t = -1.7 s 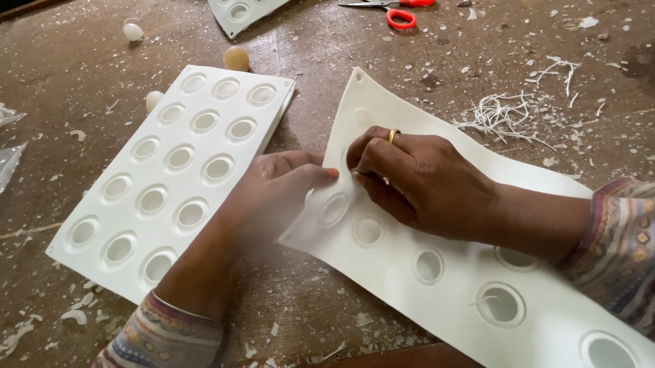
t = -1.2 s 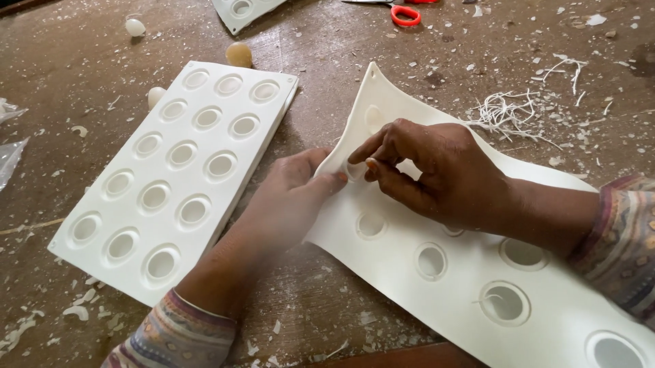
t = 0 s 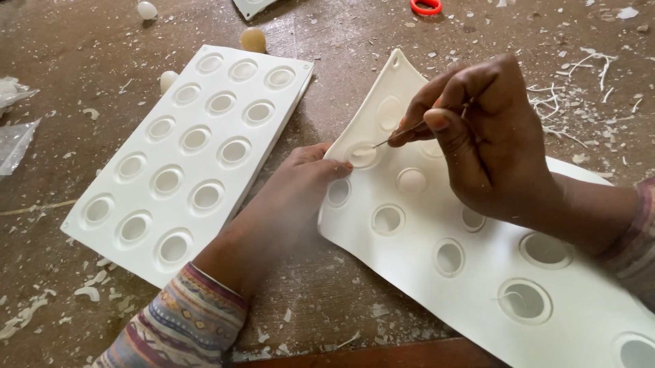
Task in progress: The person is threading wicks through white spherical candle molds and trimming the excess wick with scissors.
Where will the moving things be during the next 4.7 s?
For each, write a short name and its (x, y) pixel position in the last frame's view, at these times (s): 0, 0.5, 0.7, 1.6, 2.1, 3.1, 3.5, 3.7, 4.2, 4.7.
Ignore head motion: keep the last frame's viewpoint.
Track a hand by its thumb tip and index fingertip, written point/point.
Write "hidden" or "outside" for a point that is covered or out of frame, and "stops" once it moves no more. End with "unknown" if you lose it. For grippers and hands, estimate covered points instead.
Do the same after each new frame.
white silicone sphere mold: (472, 219) (473, 216) (473, 214) (479, 218) (495, 221) (489, 211) (488, 207) (488, 210) (488, 212) (478, 209)
red-handled scissors: (424, 5) (424, 5) (424, 5) (424, 5) outside (437, 25) (467, 20) (466, 71) (454, 137) (415, 141)
long metal needle: (407, 130) (415, 123) (418, 121) (417, 167) stops
left hand: (350, 167)/(369, 161) (344, 163)/(347, 164) (350, 168)/(366, 167) (359, 171)/(346, 149) (355, 166)/(363, 129) (382, 155)/(371, 153) (356, 138)/(357, 134) (352, 136)/(350, 132) (339, 136)/(335, 137) (352, 134)/(339, 136)
right hand: (435, 120)/(449, 105) (454, 112)/(470, 87) (456, 105)/(470, 80) (444, 22)/(447, 17) (437, 26)/(444, 14) (452, 52)/(459, 25) (472, 49)/(463, 27) (479, 100)/(465, 66) (497, 168)/(486, 130) (461, 174)/(465, 139)

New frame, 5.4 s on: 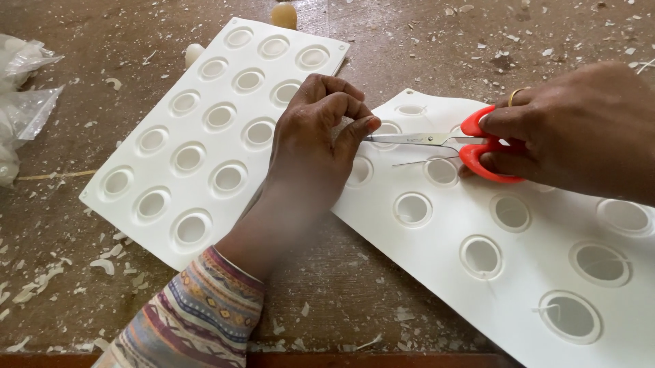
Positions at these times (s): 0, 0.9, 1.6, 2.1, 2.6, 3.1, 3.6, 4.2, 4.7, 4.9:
red-handled scissors: (442, 139) (515, 31) (514, 61) (465, 115) (503, 182) (549, 127) (523, 138) (518, 143) (504, 149) (500, 150)
left hand: (377, 122)/(362, 123) (379, 148)/(376, 128) (423, 197)/(409, 180) (391, 146)/(389, 142) (402, 148)/(397, 127) (412, 174)/(418, 131) (413, 166)/(409, 142) (417, 164)/(409, 145) (417, 171)/(416, 161) (419, 171)/(416, 160)
right hand: (484, 160)/(488, 133) (512, 85)/(519, 53) (523, 108)/(498, 65) (527, 167)/(498, 122) (562, 191)/(517, 150) (592, 174)/(559, 126) (588, 160)/(567, 97) (586, 165)/(568, 105) (554, 178)/(538, 121) (556, 170)/(539, 123)

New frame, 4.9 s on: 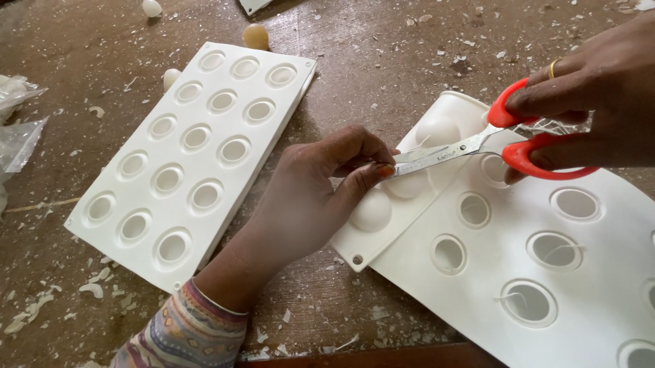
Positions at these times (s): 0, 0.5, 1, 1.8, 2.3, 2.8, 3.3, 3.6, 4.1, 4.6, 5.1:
red-handled scissors: (472, 145) (487, 136) (507, 107) (489, 114) (490, 105) (486, 112) (484, 114) (483, 115) (482, 107) (563, 28) (468, 13)
left hand: (388, 172)/(385, 161) (365, 148)/(371, 144) (394, 149)/(384, 133) (394, 143)/(387, 133) (391, 146)/(386, 136) (400, 143)/(392, 132) (397, 146)/(400, 127) (397, 144)/(398, 126) (395, 145)/(394, 129) (427, 191)/(374, 111) (317, 134)/(321, 101)
right hand: (526, 161)/(507, 117) (541, 144)/(524, 113) (558, 126)/(543, 73) (536, 135)/(536, 74) (547, 125)/(540, 68) (531, 130)/(536, 81) (535, 131)/(535, 81) (533, 136)/(533, 82) (539, 128)/(543, 89) (527, 79)/(557, 36) (489, 39)/(508, 30)

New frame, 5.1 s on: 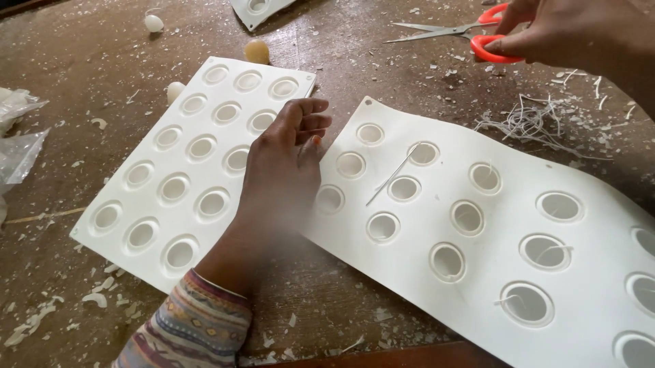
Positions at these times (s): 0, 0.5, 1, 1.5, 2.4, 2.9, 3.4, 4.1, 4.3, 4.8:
white silicone sphere mold: (467, 218) (463, 219) (459, 221) (455, 218) stops
red-handled scissors: (461, 30) (437, 31) (456, 122) (427, 131) (441, 72) (468, 39) stops
long metal needle: (392, 176) (392, 176) (392, 176) (392, 176) (392, 176) (392, 176) (386, 169) (392, 174) (399, 172) (384, 134)
left hand: (319, 141)/(323, 110) (362, 148)/(359, 132) (353, 134)/(344, 134) (357, 126)/(342, 126) (349, 109)/(327, 112) (347, 150)/(341, 121) (337, 153)/(344, 142) (359, 186)/(351, 144) (372, 194)/(369, 164) (341, 138)/(362, 126)
right hand: (481, 53)/(498, 45) (449, 59)/(468, 37) (506, 143)/(487, 104) (468, 155)/(462, 116) (467, 100)/(465, 76) (500, 51)/(496, 43) (407, 168)/(405, 159) (402, 170)/(402, 154) (410, 175)/(393, 156) (417, 125)/(413, 122)

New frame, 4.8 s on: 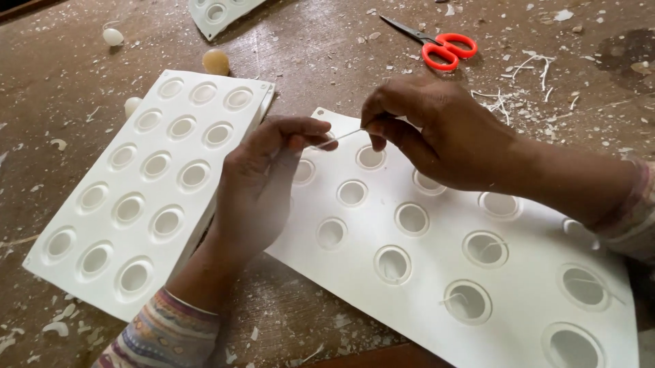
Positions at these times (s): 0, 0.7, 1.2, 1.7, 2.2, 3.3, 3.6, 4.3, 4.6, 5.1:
long metal needle: (338, 138) (346, 191) (353, 186) (329, 177) (363, 190) (321, 140) (323, 136) (326, 137) (335, 137) (326, 137)
bunch of white wick strings: (492, 105) (492, 105) (472, 110) (472, 112) hidden (427, 121) (453, 123) (445, 112) (445, 117) (445, 130)
short white wick: hidden hidden hidden hidden (363, 149) (318, 150) (322, 148) (323, 147) (335, 148) (359, 146)
left hand: (303, 143)/(322, 130) (326, 160)/(334, 166) (329, 164)/(339, 167) (326, 159)/(323, 117) (388, 188)/(375, 159) (331, 151)/(336, 145) (332, 150)/(337, 145) (334, 151)/(340, 147) (344, 154)/(352, 150) (336, 151)/(341, 145)
right hand: (377, 125)/(373, 122) (480, 96)/(483, 87) (463, 94)/(456, 90) (452, 78)/(443, 69) (388, 167)/(365, 141) (447, 133)/(429, 130) (476, 87)/(464, 79) (454, 89)/(445, 78) (376, 181)/(354, 142) (403, 157)/(390, 150)

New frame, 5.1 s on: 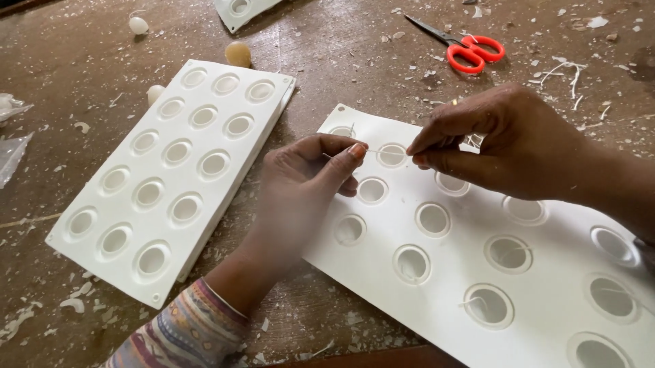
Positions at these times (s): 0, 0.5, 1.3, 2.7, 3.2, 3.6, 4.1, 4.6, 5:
long metal needle: (349, 141) (361, 149) (378, 168) (372, 187) (385, 190) (390, 190) stops
short white wick: (383, 151) (386, 168) (392, 146) (400, 149) (406, 169) (411, 171) (411, 169) (406, 162) (395, 167)
left hand: (360, 156)/(364, 149) (374, 165)/(372, 165) (379, 180)/(383, 158) (371, 179)/(348, 110) (392, 187)/(402, 157) (397, 190)/(410, 158) (400, 192)/(412, 162) (401, 192)/(412, 167) (396, 190)/(412, 167)
right hand: (428, 165)/(415, 157) (389, 197)/(378, 139) (409, 160)/(410, 155) (415, 152)/(407, 148) (421, 158)/(410, 150) (421, 159)/(411, 154) (419, 159)/(411, 156) (417, 154)/(407, 150) (426, 129)/(399, 125)

